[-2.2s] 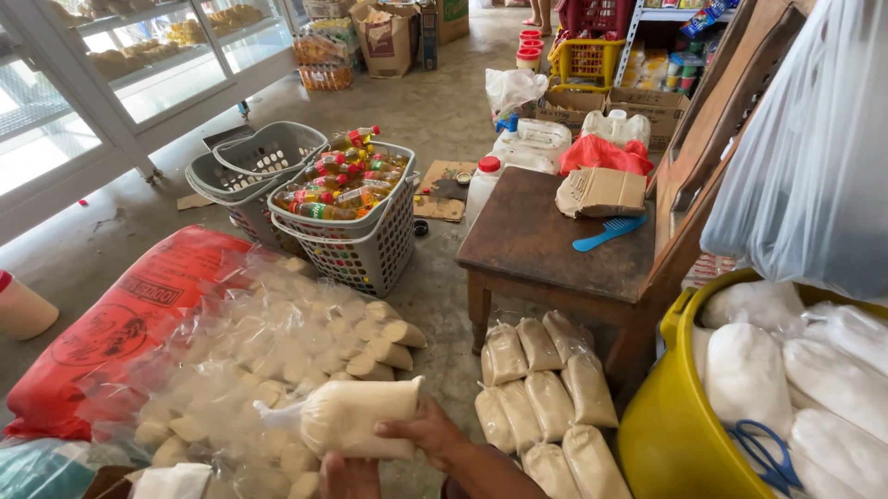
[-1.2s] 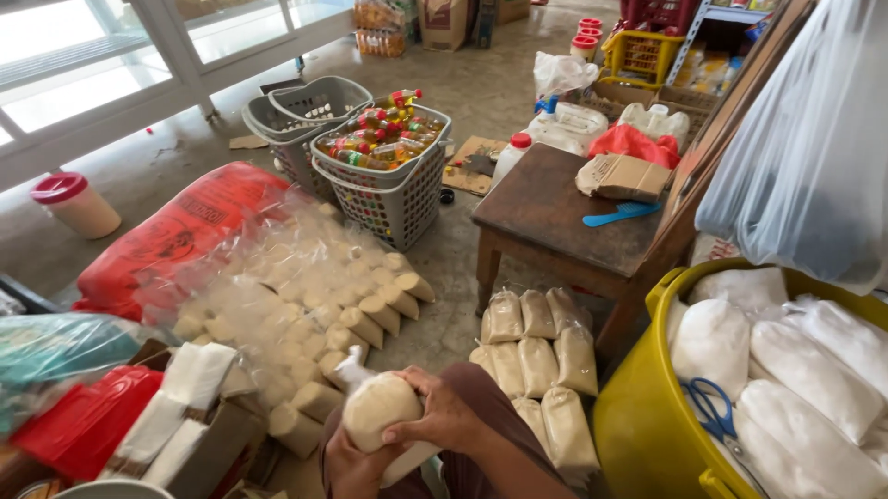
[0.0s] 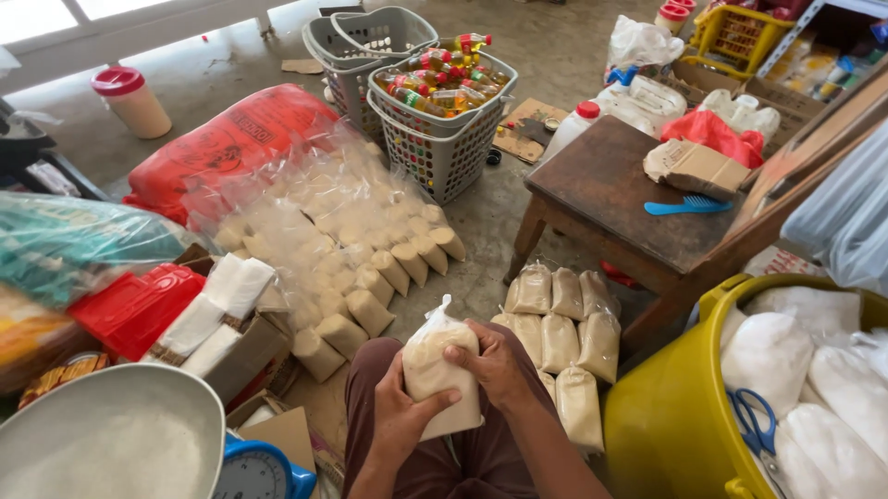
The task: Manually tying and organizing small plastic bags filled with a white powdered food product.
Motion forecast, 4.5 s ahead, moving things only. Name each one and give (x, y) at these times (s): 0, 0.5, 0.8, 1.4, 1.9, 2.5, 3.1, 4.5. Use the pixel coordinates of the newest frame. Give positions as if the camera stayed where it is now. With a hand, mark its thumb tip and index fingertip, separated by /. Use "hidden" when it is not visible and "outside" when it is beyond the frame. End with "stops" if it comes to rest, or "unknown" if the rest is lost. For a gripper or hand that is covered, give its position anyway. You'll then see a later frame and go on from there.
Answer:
knotted plastic bag of off-white powder: (441, 376) (398, 344) (437, 325) (458, 295) (425, 360) (435, 354) (434, 350) (419, 324)
left hand: (461, 395)/(436, 349) (402, 341)/(384, 328) (408, 361)/(397, 326) (416, 351)/(413, 330) (432, 369)/(409, 337) (436, 340)/(420, 310) (426, 339)/(416, 310) (423, 336)/(413, 319)
right hand: (446, 351)/(443, 341) (431, 376)/(424, 343) (471, 354)/(463, 318) (470, 313)/(476, 297) (454, 361)/(443, 329) (446, 353)/(442, 328) (439, 336)/(435, 319) (462, 346)/(437, 318)

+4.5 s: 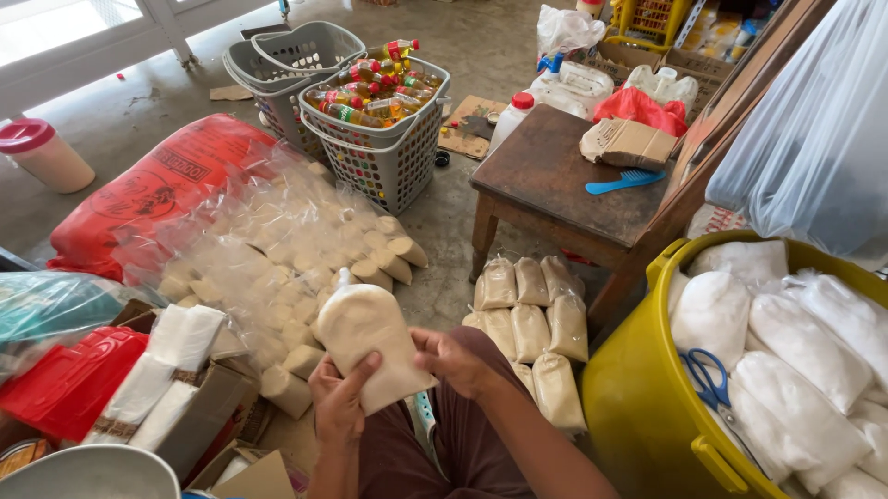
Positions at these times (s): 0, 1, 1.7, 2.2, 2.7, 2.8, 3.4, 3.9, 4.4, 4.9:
knotted plastic bag of off-white powder: (372, 344) (364, 327) (359, 343) (370, 348) (384, 358) (386, 363) (393, 346) (381, 328) (427, 313) (496, 352)
left hand: (378, 356)/(367, 340) (374, 354)/(357, 334) (355, 341)/(339, 323) (357, 345)/(335, 324) (381, 359)/(358, 326) (390, 368)/(362, 328) (392, 369)/(369, 330) (354, 340)/(351, 316) (425, 316)/(401, 291) (423, 334)/(419, 315)
right hand: (417, 359)/(390, 334) (388, 371)/(384, 335) (394, 374)/(388, 346) (400, 375)/(396, 352) (392, 379)/(390, 350) (396, 387)/(390, 353) (404, 336)/(397, 323) (413, 343)/(402, 328) (446, 335)/(440, 332) (503, 362)/(507, 371)

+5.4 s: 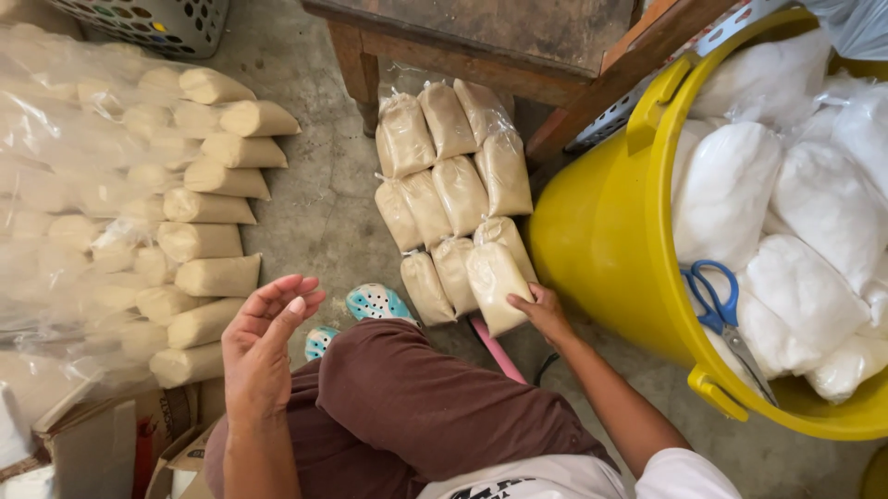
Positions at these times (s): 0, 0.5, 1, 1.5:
knotted plastic bag of off-white powder: (497, 286) (510, 156) (504, 185) (504, 185)
left hand: (297, 301)/(296, 277) (289, 309)/(288, 286) (153, 337)/(153, 320) (223, 334)/(214, 333)
right hand: (509, 296)/(509, 291) (499, 178)/(522, 162) (402, 251)/(397, 241) (252, 392)/(242, 374)

